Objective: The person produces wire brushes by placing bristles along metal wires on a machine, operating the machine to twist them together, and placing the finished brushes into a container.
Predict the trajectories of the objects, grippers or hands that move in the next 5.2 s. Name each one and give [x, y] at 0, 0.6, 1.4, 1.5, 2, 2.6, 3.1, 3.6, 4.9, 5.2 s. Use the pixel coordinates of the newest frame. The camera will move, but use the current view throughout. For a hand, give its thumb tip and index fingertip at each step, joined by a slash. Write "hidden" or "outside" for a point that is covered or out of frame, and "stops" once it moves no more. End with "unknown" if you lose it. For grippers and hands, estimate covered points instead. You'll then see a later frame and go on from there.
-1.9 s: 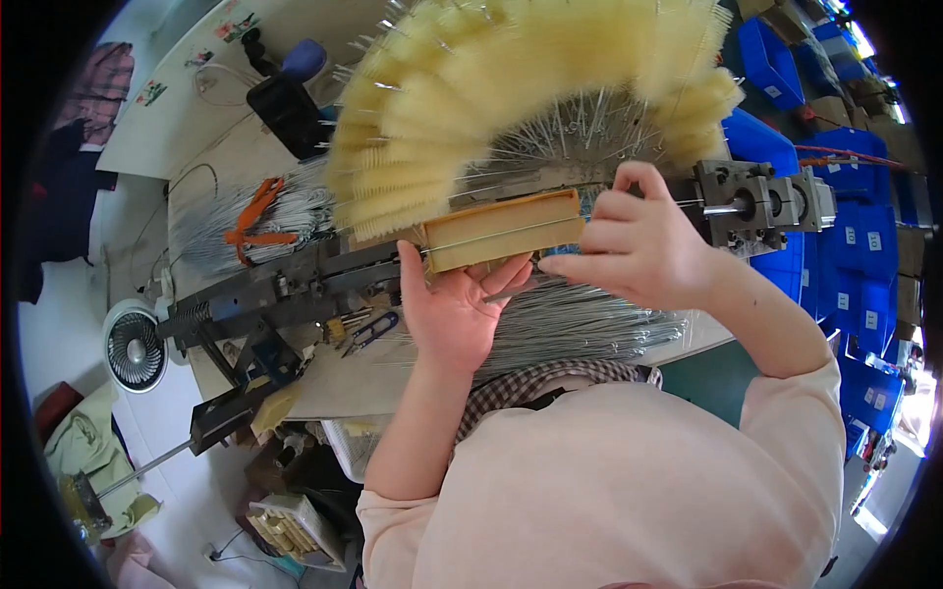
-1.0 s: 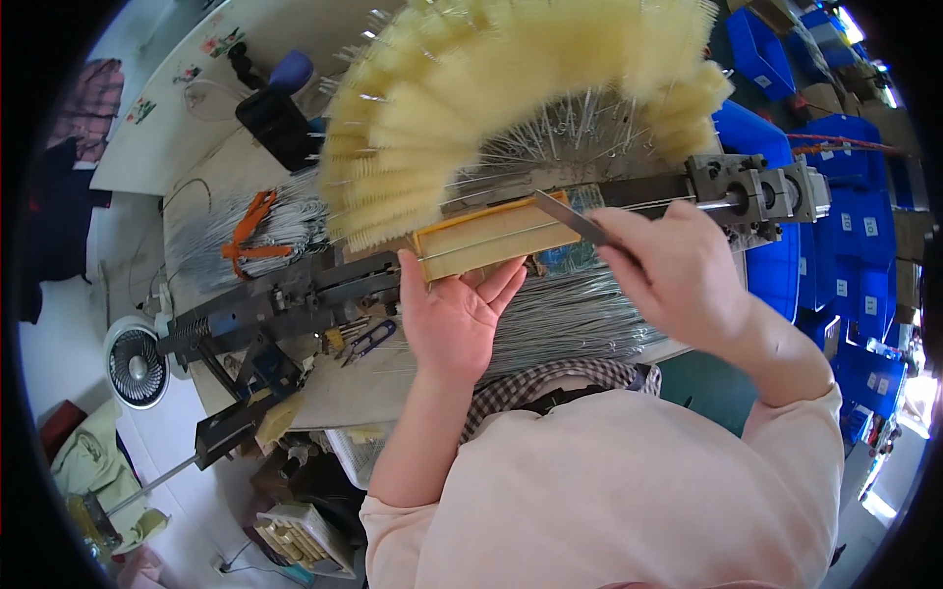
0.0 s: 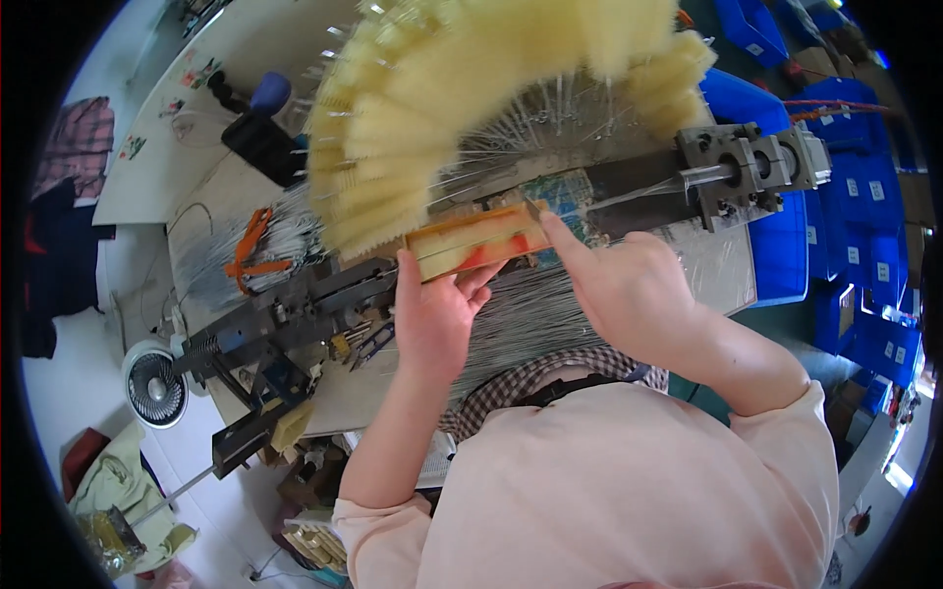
red tray with yellow rim: [477, 243] [500, 264] stops
flat metal comb: [535, 212] [644, 273] [764, 196] [824, 192] [484, 273] [616, 209] [569, 100] [668, 150] [437, 283] [438, 283]
yellow bristle wire brush: [474, 243] [510, 229] [510, 229] [510, 229] [510, 229] [508, 173] hidden hidden hidden hidden
folded metal wire: hidden hidden [680, 224] [712, 218] [701, 250] [689, 281] [500, 230] [491, 193] [582, 199] [579, 199]
white wrapped clamp lever: hidden [439, 301] [463, 295] [463, 295] [461, 289] [388, 336] [443, 307] [443, 307] [442, 321] [455, 308]
left hand: [396, 249]/[461, 224] [433, 332]/[454, 313] [305, 448]/[319, 436] [336, 410]/[346, 392] [460, 342]/[468, 318] [442, 360]/[398, 337] [421, 337]/[412, 332] [407, 266]/[398, 263] [458, 298]/[464, 271] [474, 294]/[466, 274]
right hand: [587, 278]/[555, 216] [639, 283]/[634, 261] [728, 202]/[720, 203] [781, 188]/[775, 183] [484, 300]/[483, 289] [640, 193]/[610, 166] [571, 123]/[556, 107] [656, 131]/[614, 106] [451, 260]/[444, 254] [454, 263]/[445, 255]

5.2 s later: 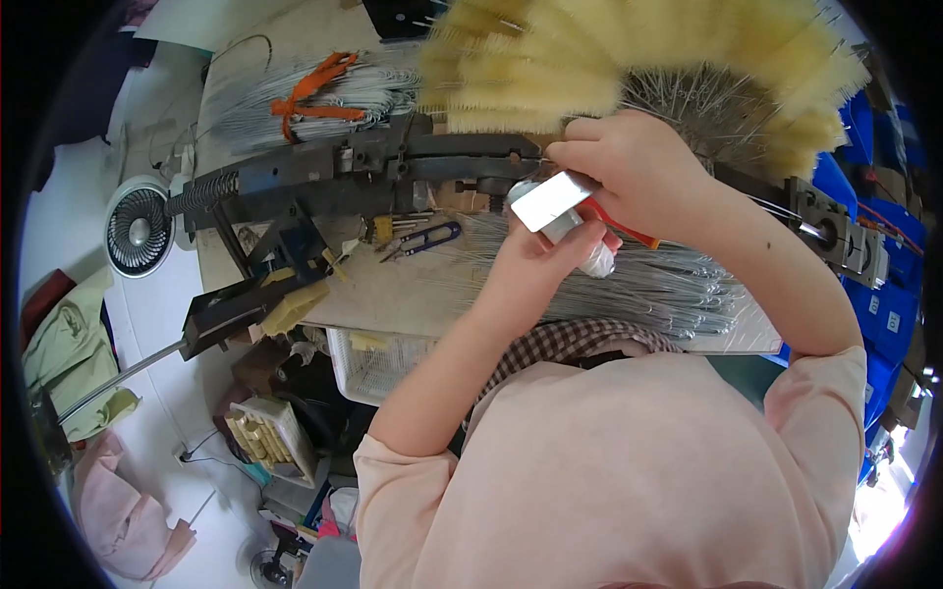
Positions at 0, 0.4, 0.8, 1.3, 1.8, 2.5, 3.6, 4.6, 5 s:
red tray with yellow rim: [613, 222] [613, 222] [610, 196] [682, 230] [634, 140] [638, 173] [617, 169] [635, 170] [636, 168]
flat metal comb: [554, 199] [554, 274] [653, 232] [756, 223] [691, 161] [684, 134] [607, 126] [646, 175] [658, 167]
yellow brush bristles: hidden hidden hidden [462, 228] [620, 158] [616, 173] [616, 167] [652, 175] [642, 172]
folded metal wire: [729, 190] [686, 188] stops
white wrapped clamp lever: [567, 233] [528, 213] [532, 220] stops
left hand: [581, 227]/[572, 203] [565, 229]/[516, 169] [359, 258]/[402, 263] [438, 262]/[463, 269] [606, 185]/[622, 204] [510, 153]/[611, 156] [507, 147]/[598, 146] stops
right hand: [582, 186]/[576, 173] [574, 256]/[543, 210] [663, 226]/[646, 182] [734, 233]/[722, 200] [696, 173]/[678, 136] [722, 158]/[707, 137] [664, 189]/[651, 183] [710, 193]/[705, 186] [699, 217]/[679, 199]

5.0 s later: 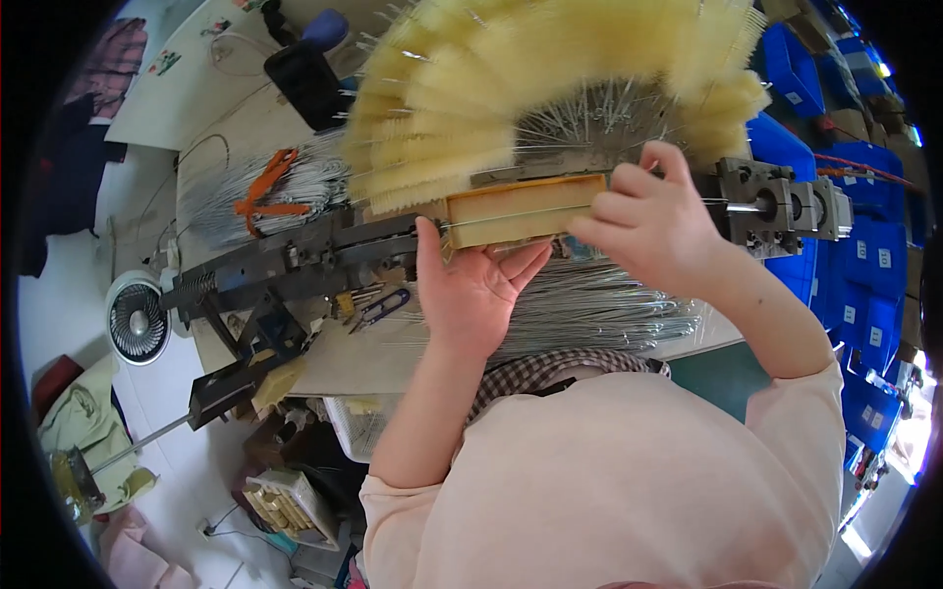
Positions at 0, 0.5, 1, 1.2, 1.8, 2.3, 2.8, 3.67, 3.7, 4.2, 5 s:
red tray with yellow rim: [528, 211] [525, 214] [518, 215] [527, 214] [533, 222] [532, 246] [521, 246] stops
flat metal comb: [552, 201] [557, 188] [586, 205] [592, 205] [600, 201] [679, 265] [528, 290] [602, 162] [581, 164] [606, 232] [616, 235]
yellow brush bristles: [525, 215] [525, 216] [539, 215] [539, 216] [555, 214] [575, 211] [575, 211] [539, 91] [504, 101] hidden hidden
white wrapped clamp lever: [461, 276] [461, 276] [461, 276] [461, 276] [461, 276] [461, 276] [461, 276] [429, 285] [446, 281] [456, 278] [456, 278]
fan-shaped bunch of yellow brushes: [557, 74] [557, 74] [557, 74] [557, 74] [557, 74] [557, 74] [557, 74] [557, 74] [557, 74] [557, 74] [580, 65]
left hand: [414, 223]/[500, 196] [418, 220]/[501, 195] [411, 231]/[480, 199] [420, 223]/[492, 197] [446, 213]/[508, 204] [526, 273]/[524, 257] [353, 347]/[375, 322] [407, 279]/[475, 289] [434, 272]/[496, 278] [571, 244]/[576, 228] [499, 114]/[486, 123]
right hand: [609, 235]/[581, 225] [585, 192]/[590, 188] [633, 285]/[608, 222] [633, 288]/[610, 222] [632, 291]/[616, 216] [683, 283]/[684, 258] [523, 303]/[517, 286] [626, 155]/[614, 132] [611, 149]/[598, 126] [617, 250]/[627, 201] [794, 299]/[800, 289]

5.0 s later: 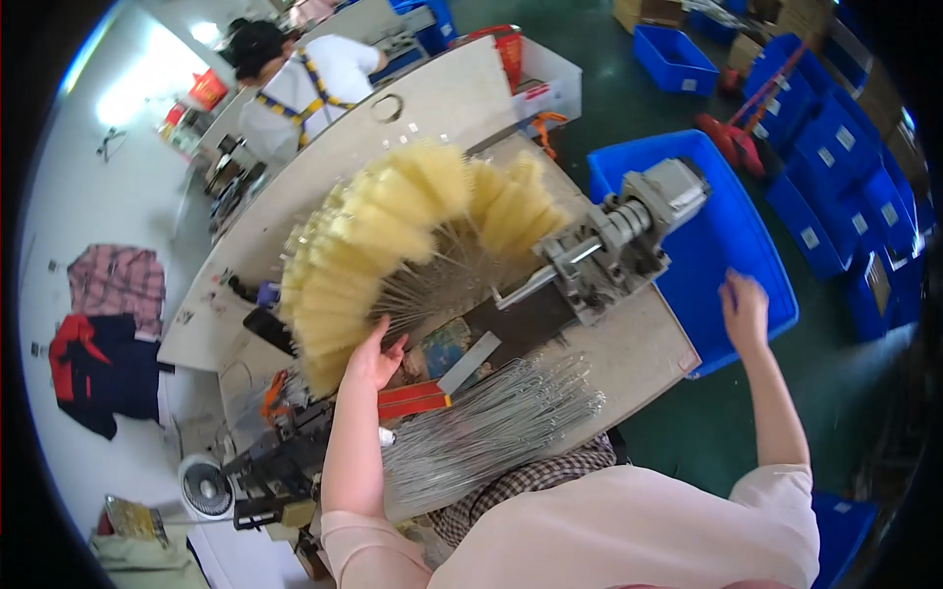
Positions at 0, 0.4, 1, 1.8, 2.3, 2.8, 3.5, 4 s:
fan-shaped bunch of yellow brushes: [413, 250] [399, 252] [406, 240] [405, 233] [386, 211] [400, 127] [729, 119] [642, 203]
left hand: [381, 317]/[386, 322] [388, 313]/[386, 315] [412, 281]/[405, 282] [411, 269]/[408, 265] [423, 269]/[419, 260] [455, 226]/[438, 208] [744, 172]/[724, 146] [641, 242]/[615, 233]
right hand: [722, 290]/[724, 275] [478, 254]/[509, 249] [442, 271]/[475, 249] [437, 239]/[443, 246] [422, 245]/[450, 238] [477, 195]/[484, 183] [765, 174]/[754, 169] [665, 234]/[673, 224]

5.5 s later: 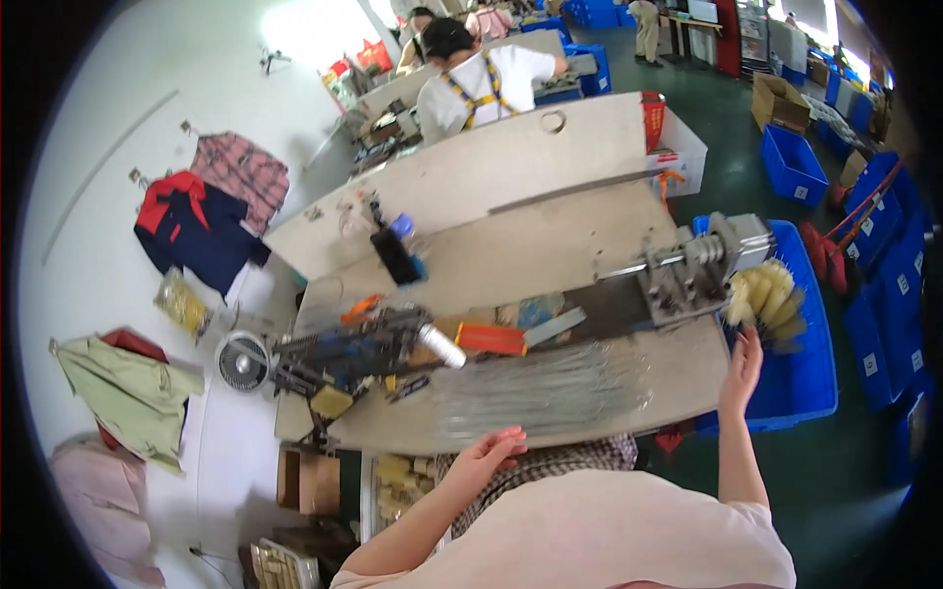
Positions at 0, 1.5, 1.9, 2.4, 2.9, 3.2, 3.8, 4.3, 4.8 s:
folded metal wire: hidden hidden [582, 287] [462, 289] [556, 311] [501, 333] [534, 292] [517, 305] [517, 305]
left hand: [509, 440]/[518, 431] [465, 378]/[470, 357] [503, 315]/[507, 313] [449, 303]/[445, 307] [492, 321]/[484, 324] [446, 347]/[444, 345] [450, 335]/[462, 331] [480, 359]/[467, 347] [372, 411]/[386, 415]
right hand: [738, 347]/[750, 328] [713, 318]/[712, 322] [649, 210]/[643, 201] [599, 273]/[588, 254] [602, 297]/[596, 271] [539, 328]/[525, 321] [463, 320]/[465, 319] [466, 351]/[448, 331] [495, 358]/[485, 338]

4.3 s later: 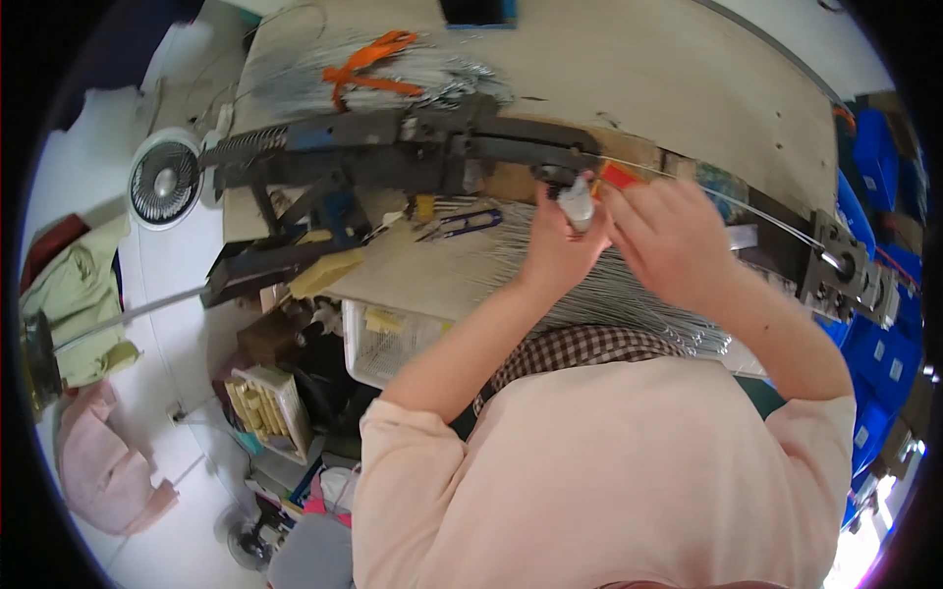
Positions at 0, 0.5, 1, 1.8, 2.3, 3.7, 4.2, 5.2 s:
red tray with yellow rim: [622, 180] [622, 180] [622, 180] [652, 209] [654, 222] [717, 73] [676, 160] [666, 178]
flat metal comb: [741, 236] [741, 236] [741, 236] [741, 236] [741, 236] [741, 236] [741, 236] [740, 262]
yellow bristle tuft: hidden hidden hidden [389, 226] [384, 232] [795, 265] [652, 166] [640, 176]
left hand: [606, 216]/[585, 180] [394, 257]/[407, 243] [313, 306]/[340, 279] [372, 254]/[392, 245] [385, 243]/[404, 246] [795, 269]/[776, 288] [647, 184]/[661, 199] [568, 140]/[660, 155]
right hand: [622, 231]/[606, 184] [656, 257]/[652, 216] [649, 264]/[640, 231] [692, 222]/[692, 191] [698, 230]/[695, 218] [791, 141]/[771, 102] [733, 187]/[722, 158] [735, 289]/[737, 288]

